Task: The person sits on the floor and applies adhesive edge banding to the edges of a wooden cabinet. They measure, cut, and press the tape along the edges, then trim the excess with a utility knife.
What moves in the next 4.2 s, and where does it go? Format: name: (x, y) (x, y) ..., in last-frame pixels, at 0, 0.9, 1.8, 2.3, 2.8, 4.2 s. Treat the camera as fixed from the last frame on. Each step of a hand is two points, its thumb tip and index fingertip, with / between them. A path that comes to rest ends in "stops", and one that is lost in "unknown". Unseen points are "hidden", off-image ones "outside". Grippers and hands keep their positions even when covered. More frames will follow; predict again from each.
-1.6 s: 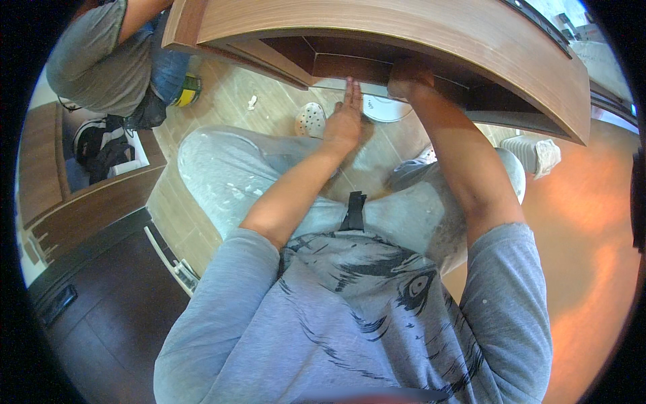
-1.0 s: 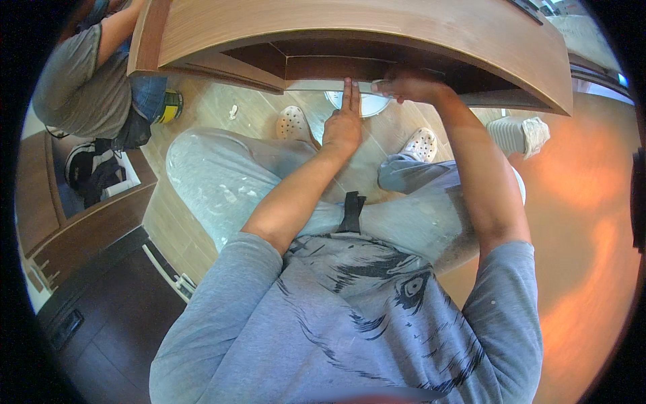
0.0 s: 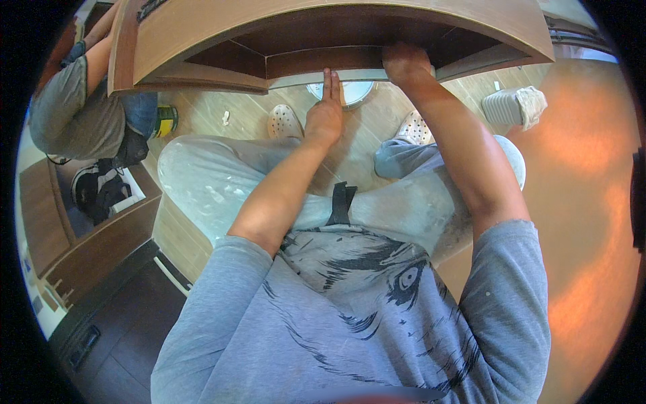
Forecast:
roll of beige tape: (428, 71) (425, 67) (426, 67) (426, 66) (426, 67) (403, 52)
left hand: (333, 114)/(331, 75) (334, 115)/(334, 77) (335, 116)/(335, 74) (337, 113)/(334, 78) (378, 110)/(381, 81) (411, 73)/(399, 48)
right hand: (391, 56)/(392, 56) (388, 54)/(389, 54) (388, 53)/(391, 54) (384, 53)/(387, 54) (382, 61)/(386, 57) (407, 52)/(402, 33)

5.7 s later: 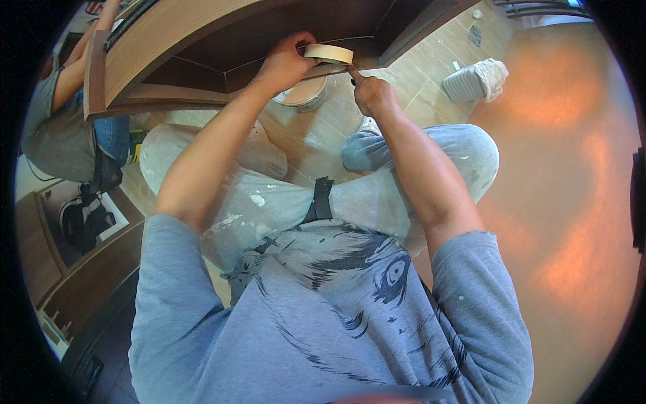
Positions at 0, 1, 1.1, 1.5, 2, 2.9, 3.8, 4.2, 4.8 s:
roll of beige tape: (328, 54) (304, 45) (310, 46) (336, 40) (347, 42) (350, 45) (350, 46) (352, 46) (341, 47)
small utility knife: (353, 83) (355, 83) (358, 83) (371, 84) (379, 85) (380, 84) (377, 85) (347, 91) (370, 85)
left hand: (321, 59)/(314, 48) (298, 49)/(293, 37) (303, 52)/(297, 39) (334, 53)/(327, 43) (343, 54)/(336, 42) (345, 57)/(337, 44) (344, 58)/(338, 46) (346, 57)/(340, 47) (335, 57)/(330, 48)
right hand: (367, 93)/(351, 64) (365, 91)/(352, 65) (368, 91)/(356, 65) (380, 93)/(369, 66) (385, 91)/(376, 65) (386, 93)/(376, 67) (385, 96)/(378, 66) (355, 96)/(342, 69) (377, 91)/(372, 67)

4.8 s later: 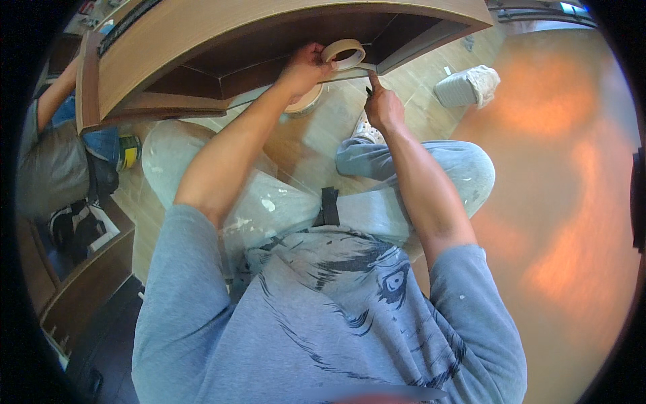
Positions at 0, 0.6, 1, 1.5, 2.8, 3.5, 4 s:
roll of beige tape: (343, 55) (343, 59) (343, 58) (339, 60) (327, 57) (307, 100) (302, 99)
small utility knife: (368, 92) (368, 98) (375, 88) (374, 87) (375, 84) (396, 80) (397, 80)
left hand: (337, 65)/(331, 54) (336, 69)/(331, 60) (336, 69)/(331, 60) (333, 74)/(328, 66) (320, 66)/(312, 57) (314, 116)/(301, 106) (310, 115)/(297, 106)
right hand: (375, 98)/(371, 74) (367, 95)/(362, 92) (372, 81)/(366, 79) (375, 81)/(366, 79) (371, 82)/(367, 80) (383, 68)/(389, 74) (385, 71)/(390, 73)

